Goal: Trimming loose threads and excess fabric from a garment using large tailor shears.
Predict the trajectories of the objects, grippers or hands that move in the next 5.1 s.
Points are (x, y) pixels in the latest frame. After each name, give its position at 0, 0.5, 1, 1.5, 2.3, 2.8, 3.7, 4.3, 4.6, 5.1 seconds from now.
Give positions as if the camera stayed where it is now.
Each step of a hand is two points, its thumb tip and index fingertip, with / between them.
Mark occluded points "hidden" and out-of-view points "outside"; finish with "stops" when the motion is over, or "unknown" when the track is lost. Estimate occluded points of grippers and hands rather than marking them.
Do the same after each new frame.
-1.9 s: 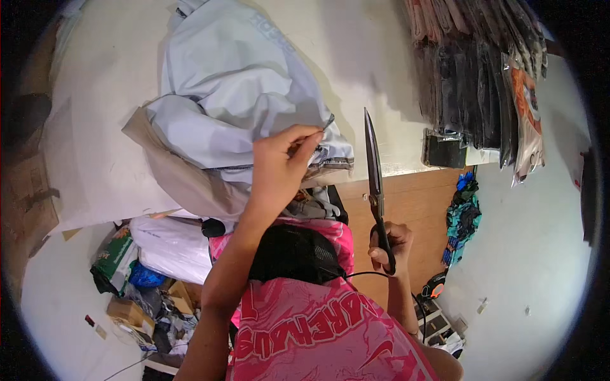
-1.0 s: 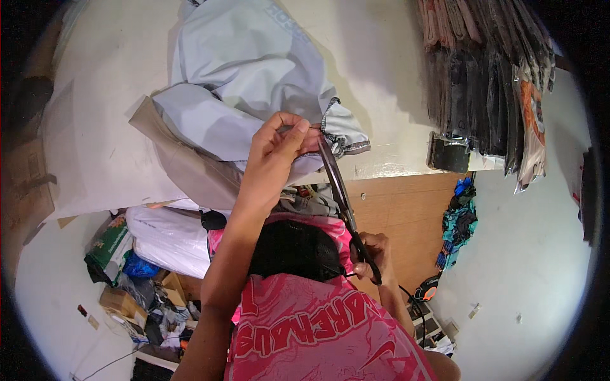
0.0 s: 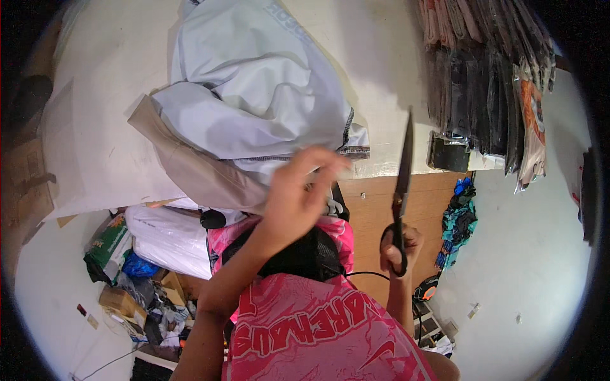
large black-handled tailor shears: (399, 198) (386, 197) (378, 187) (360, 204) (385, 206) (372, 206) (242, 62) outside (314, 36) (336, 93)
light gray garment with tan waistband: (248, 103) (253, 98) (252, 97) (251, 101) (255, 100) (251, 101) (214, 108) (193, 103) (201, 101) (213, 112)
left hand: (327, 156)/(322, 154) (340, 137)/(335, 129) (315, 132)/(316, 130) (316, 127)/(318, 128) (335, 133)/(336, 133) (311, 123)/(317, 129) (245, 143)/(248, 143) (207, 156)/(233, 145) (158, 120)/(172, 130) (246, 158)/(250, 142)
right hand: (387, 249)/(389, 247) (377, 245)/(383, 244) (366, 239)/(376, 238) (357, 260)/(365, 255) (378, 258)/(377, 248) (363, 264)/(366, 252) (275, 141)/(288, 125) (296, 105)/(349, 91) (265, 155)/(304, 141) (285, 184)/(314, 172)

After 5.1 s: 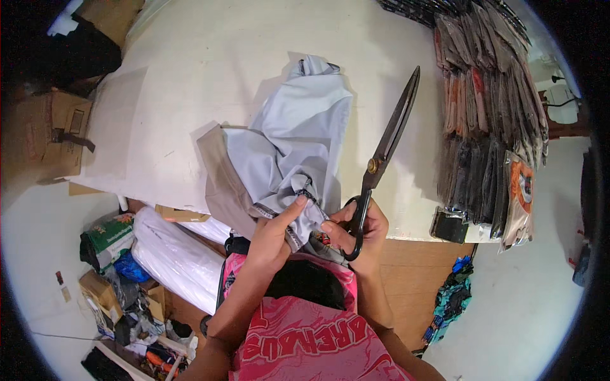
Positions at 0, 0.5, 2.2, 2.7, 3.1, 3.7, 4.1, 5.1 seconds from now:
large black-handled tailor shears: (376, 168) (386, 215) (360, 259) (367, 269) (379, 262) (407, 161) (416, 158) (424, 164)
light gray garment with tan waistband: (284, 157) (279, 152) (261, 165) (262, 167) (266, 165) (278, 156) (288, 152) (288, 150)
left hand: (299, 199)/(300, 189) (285, 195)/(282, 178) (294, 219)/(286, 201) (298, 221)/(285, 206) (295, 219)/(282, 192) (306, 212)/(302, 194) (327, 219)/(328, 208) (305, 214)/(303, 203)
right hand: (326, 225)/(349, 220) (374, 279)/(383, 261) (376, 316)/(384, 293) (381, 322)/(390, 299) (385, 315)/(389, 295) (339, 229)/(368, 221) (348, 206)/(371, 208) (364, 209)/(384, 213)

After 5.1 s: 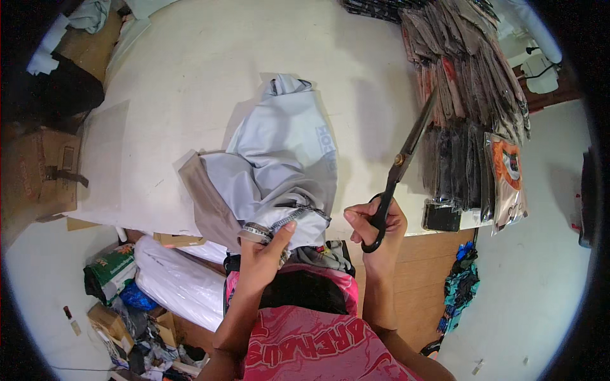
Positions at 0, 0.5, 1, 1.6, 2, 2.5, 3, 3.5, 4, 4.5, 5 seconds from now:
large black-handled tailor shears: (400, 162) (385, 162) (367, 159) (363, 156) (374, 163) (371, 157) (384, 163) (374, 162) (367, 191) (361, 242) (357, 244)
left hand: (292, 226)/(289, 216) (287, 224)/(285, 210) (288, 231)/(287, 213) (287, 225)/(287, 211) (279, 217)/(280, 206) (280, 222)/(278, 209) (274, 224)/(271, 208) (287, 228)/(284, 212) (274, 211)/(271, 198) (284, 209)/(271, 190) (290, 206)/(278, 193)
right hand: (347, 214)/(368, 215) (338, 217)/(359, 215) (324, 222)/(350, 218) (322, 220)/(343, 217) (328, 224)/(353, 220) (330, 217)/(352, 215) (341, 218)/(363, 217) (329, 219)/(352, 218) (352, 244)/(366, 242) (354, 289)/(381, 275) (352, 286)/(383, 275)

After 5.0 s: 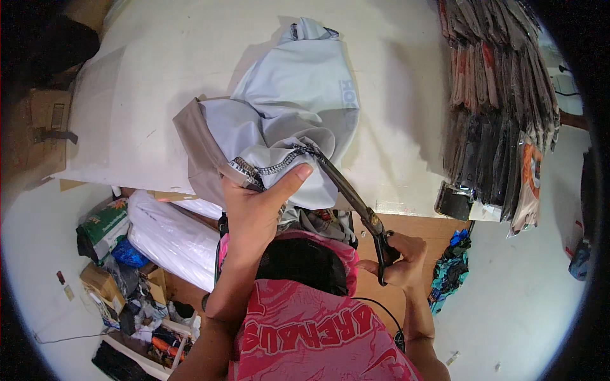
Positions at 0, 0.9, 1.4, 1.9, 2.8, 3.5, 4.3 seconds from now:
large black-handled tailor shears: (370, 218) (372, 222) (376, 220) (380, 214) (430, 148) (412, 146) (418, 147)
light gray garment with tan waistband: (274, 116) (277, 118) (276, 119) (279, 119) (288, 117) stops
left hand: (306, 169)/(293, 151) (308, 174)/(297, 153) (305, 180)/(291, 152) (319, 187)/(307, 171) (320, 193)/(310, 168) (320, 195)/(311, 173) (325, 195)/(314, 173)
right hand: (358, 264)/(393, 258) (362, 269)/(390, 259) (364, 265)/(395, 260) (365, 268)/(389, 259) (373, 201)/(394, 205) (345, 199)/(371, 201) (341, 201)/(369, 204)

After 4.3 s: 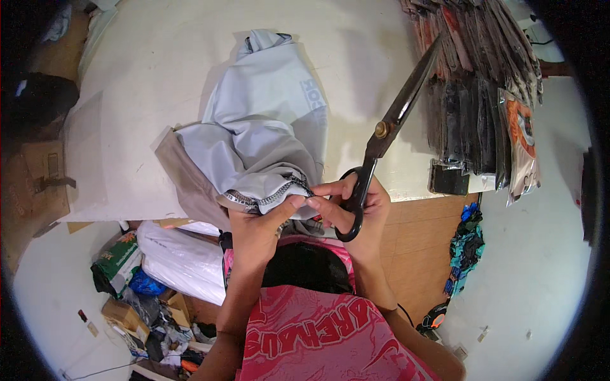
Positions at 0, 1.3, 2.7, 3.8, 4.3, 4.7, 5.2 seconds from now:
large black-handled tailor shears: (385, 131) (385, 129) (333, 239) (335, 243) (342, 242) (339, 246) (338, 246)
light gray garment with tan waistband: (252, 132) (250, 133) hidden (223, 146) (222, 148) stops
right hand: (315, 201)/(344, 199) (313, 192)/(341, 192) (353, 305)/(351, 281) (355, 303)/(356, 283) (358, 296)/(360, 278) (363, 302)/(366, 284) (364, 305)/(367, 289)

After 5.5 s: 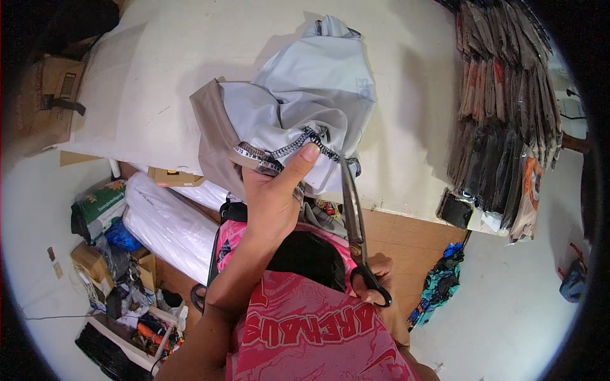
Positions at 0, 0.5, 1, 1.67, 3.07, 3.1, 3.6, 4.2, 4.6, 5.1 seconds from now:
large black-handled tailor shears: (357, 243) (354, 245) (356, 246) (355, 247) (467, 137) (468, 137) (442, 128) (439, 130) (402, 149) (397, 198)
light gray garment with tan waistband: (288, 110) (288, 112) (288, 111) (288, 112) (297, 109) (298, 108) (302, 108) (300, 109) (291, 109) (280, 113)
left hand: (312, 152)/(292, 124) (316, 153)/(296, 127) (316, 152)/(298, 127) (319, 157)/(299, 130) (342, 184)/(338, 161) (341, 183)/(336, 159) (341, 183)/(336, 161) (321, 172)/(315, 149) (283, 150)/(284, 127) (297, 172)/(287, 123)
right hand: (361, 302)/(363, 290) (370, 298)/(368, 288) (376, 294)/(370, 284) (378, 283)/(368, 278) (395, 175)/(413, 184) (398, 175)/(417, 184) (370, 181)/(396, 185) (373, 184)/(397, 187) (357, 222)/(384, 215) (365, 252)/(396, 240)

